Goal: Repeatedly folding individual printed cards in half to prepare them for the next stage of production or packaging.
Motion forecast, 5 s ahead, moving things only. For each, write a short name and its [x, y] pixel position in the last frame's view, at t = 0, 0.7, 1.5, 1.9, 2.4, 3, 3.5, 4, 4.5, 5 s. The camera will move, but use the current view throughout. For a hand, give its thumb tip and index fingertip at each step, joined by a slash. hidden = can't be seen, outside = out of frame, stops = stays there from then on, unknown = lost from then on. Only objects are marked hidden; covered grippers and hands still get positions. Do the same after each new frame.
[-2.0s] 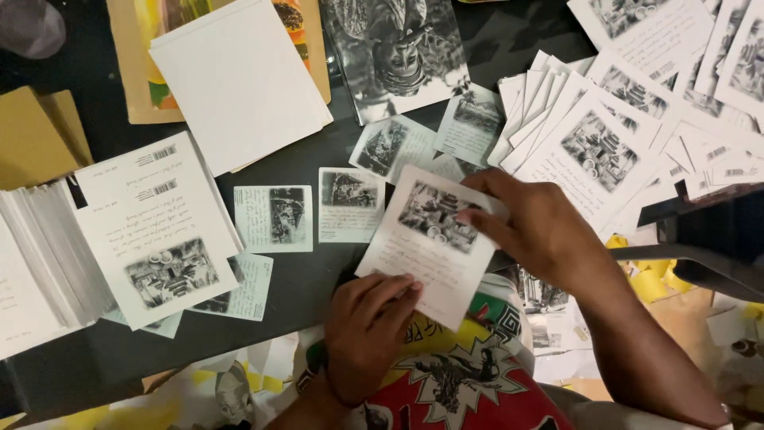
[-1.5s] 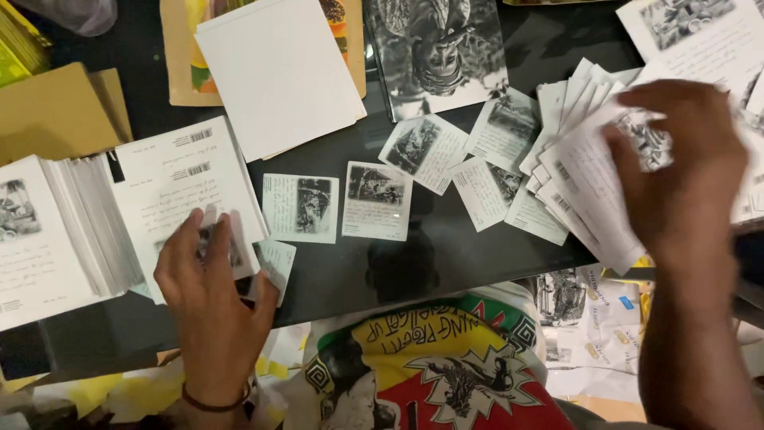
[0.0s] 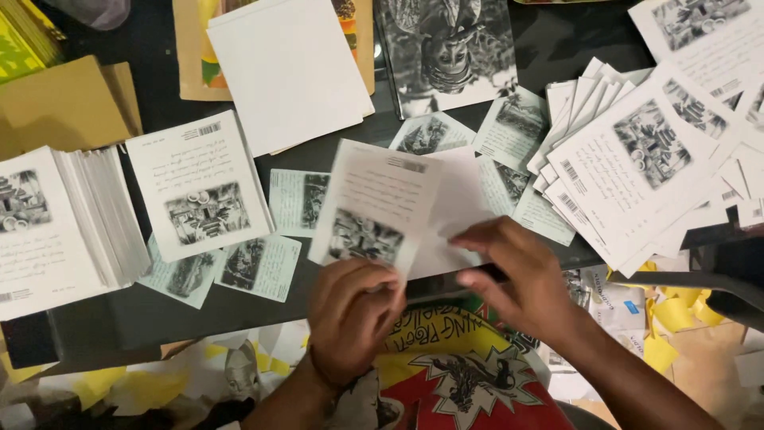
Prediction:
printed card with picture and barcode: [376, 213] [384, 223] [382, 218] [383, 216] [383, 217] [374, 218] [399, 268] [461, 358] [496, 358] [466, 304]
blank glossy white sheet: [454, 209] [461, 201] [461, 201] [461, 201] [461, 201] [461, 201] [461, 201] [461, 201] [438, 209] [439, 217]
left hand: [406, 279]/[390, 291] [434, 271]/[428, 255] [436, 273]/[432, 259] [432, 272]/[433, 256] [426, 266]/[429, 255] [398, 270]/[400, 269] [437, 298]/[429, 289] [443, 295]/[438, 292] [432, 266]/[433, 236] [381, 279]/[368, 228]
right hand: [451, 281]/[455, 240] [436, 285]/[435, 272] [436, 270]/[436, 260] [433, 264]/[434, 256] [428, 262]/[430, 258] [454, 257]/[445, 263] [429, 284]/[435, 259] [468, 295]/[473, 290] [577, 355]/[571, 347] [493, 266]/[499, 258]

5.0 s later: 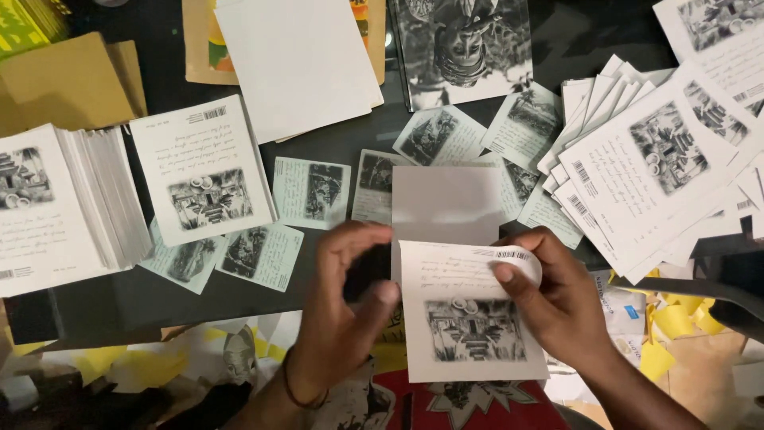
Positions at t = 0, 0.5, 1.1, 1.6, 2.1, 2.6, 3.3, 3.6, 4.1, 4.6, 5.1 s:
printed card with picture and barcode: [472, 311] [465, 268] [461, 229] [460, 222] [461, 217] [462, 217] [461, 216] [462, 214] [458, 208] [457, 249] [387, 271]
blank glossy white sheet: [446, 217] [448, 197] [448, 197] [448, 197] hidden hidden hidden hidden hidden [477, 314] [421, 238]
left hand: [386, 282]/[375, 228] [406, 259]/[406, 243] [405, 218]/[405, 191] [405, 211]/[404, 186] [407, 208]/[403, 185] [406, 208]/[403, 185] [404, 208]/[403, 184] [404, 206]/[400, 177] [402, 204]/[396, 159] [420, 267]/[457, 213] [396, 291]/[395, 257]
right hand: [500, 272]/[507, 264] [508, 237]/[525, 217] [503, 207]/[501, 194] [501, 195]/[499, 184] [501, 190]/[501, 181] [500, 191]/[501, 179] [500, 188]/[498, 179] [498, 187]/[497, 177] [496, 189]/[509, 142] [490, 221]/[484, 190] [439, 244]/[468, 209]

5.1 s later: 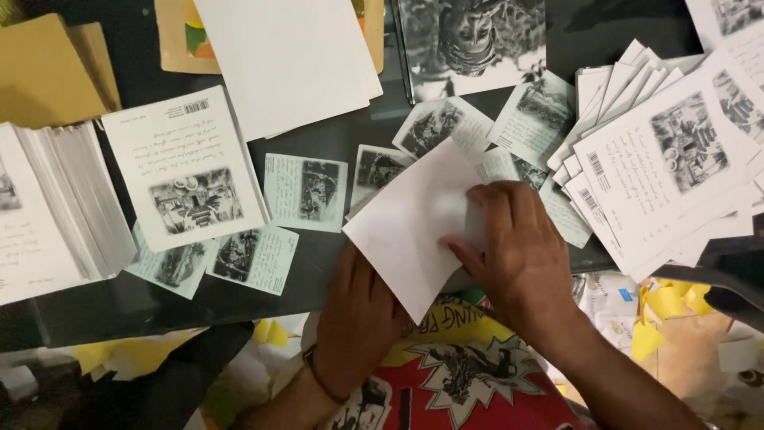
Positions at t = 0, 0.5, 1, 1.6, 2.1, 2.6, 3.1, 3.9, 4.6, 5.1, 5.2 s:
printed card with picture and barcode: [388, 269] [386, 266] [425, 236] [422, 223] [419, 222] [418, 225] [444, 262] [400, 311] [385, 239] stops
blank glossy white sheet: [420, 227] [434, 213] [645, 61] hidden hidden hidden hidden hidden hidden hidden hidden
black-and-white portrait photo: [473, 33] [473, 33] [473, 33] [473, 33] [473, 33] [473, 33] [466, 20] [420, 204] [462, 206] stops
left hand: [398, 288]/[396, 255] [393, 314]/[407, 287] [390, 318]/[408, 286] [403, 313]/[414, 283] [405, 311]/[415, 278] [438, 317]/[432, 270] [397, 292]/[411, 281] [340, 277]/[359, 300] [458, 291]/[443, 246] [452, 292]/[450, 279] [452, 294]/[450, 280]
right hand: [443, 241]/[474, 204] [487, 189]/[499, 182] [686, 102]/[711, 84] [381, 220]/[406, 240] [347, 149]/[372, 172] [467, 146]/[491, 184] [476, 85]/[470, 78] [447, 305]/[463, 293] [430, 304]/[432, 265] [450, 282]/[449, 273] [450, 279]/[451, 273]

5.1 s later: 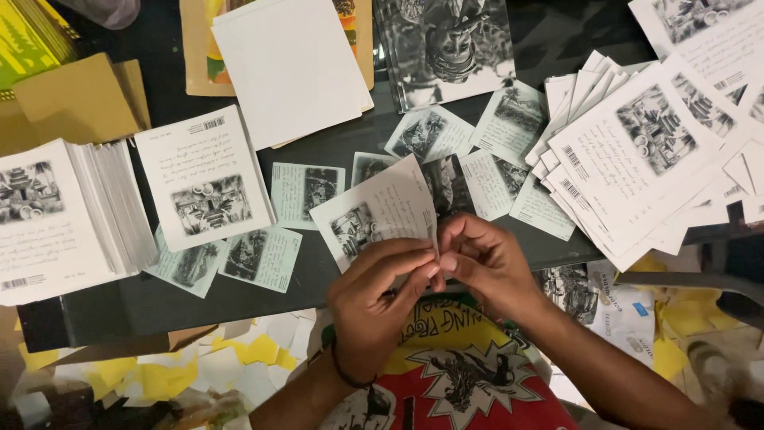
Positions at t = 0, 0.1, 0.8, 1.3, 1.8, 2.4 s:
printed card with picture and barcode: [376, 220] [378, 220] [380, 218] [382, 219] [406, 227] [440, 302]
left hand: [438, 266]/[434, 252] [437, 267]/[434, 253] [428, 263]/[431, 252] [426, 259]/[431, 254] [390, 267]/[388, 264] [365, 310]/[379, 282]
right hand: [439, 264]/[438, 256] [440, 262]/[440, 257] [434, 263]/[435, 253] [433, 263]/[436, 255] [473, 252]/[456, 264] [468, 308]/[473, 289]

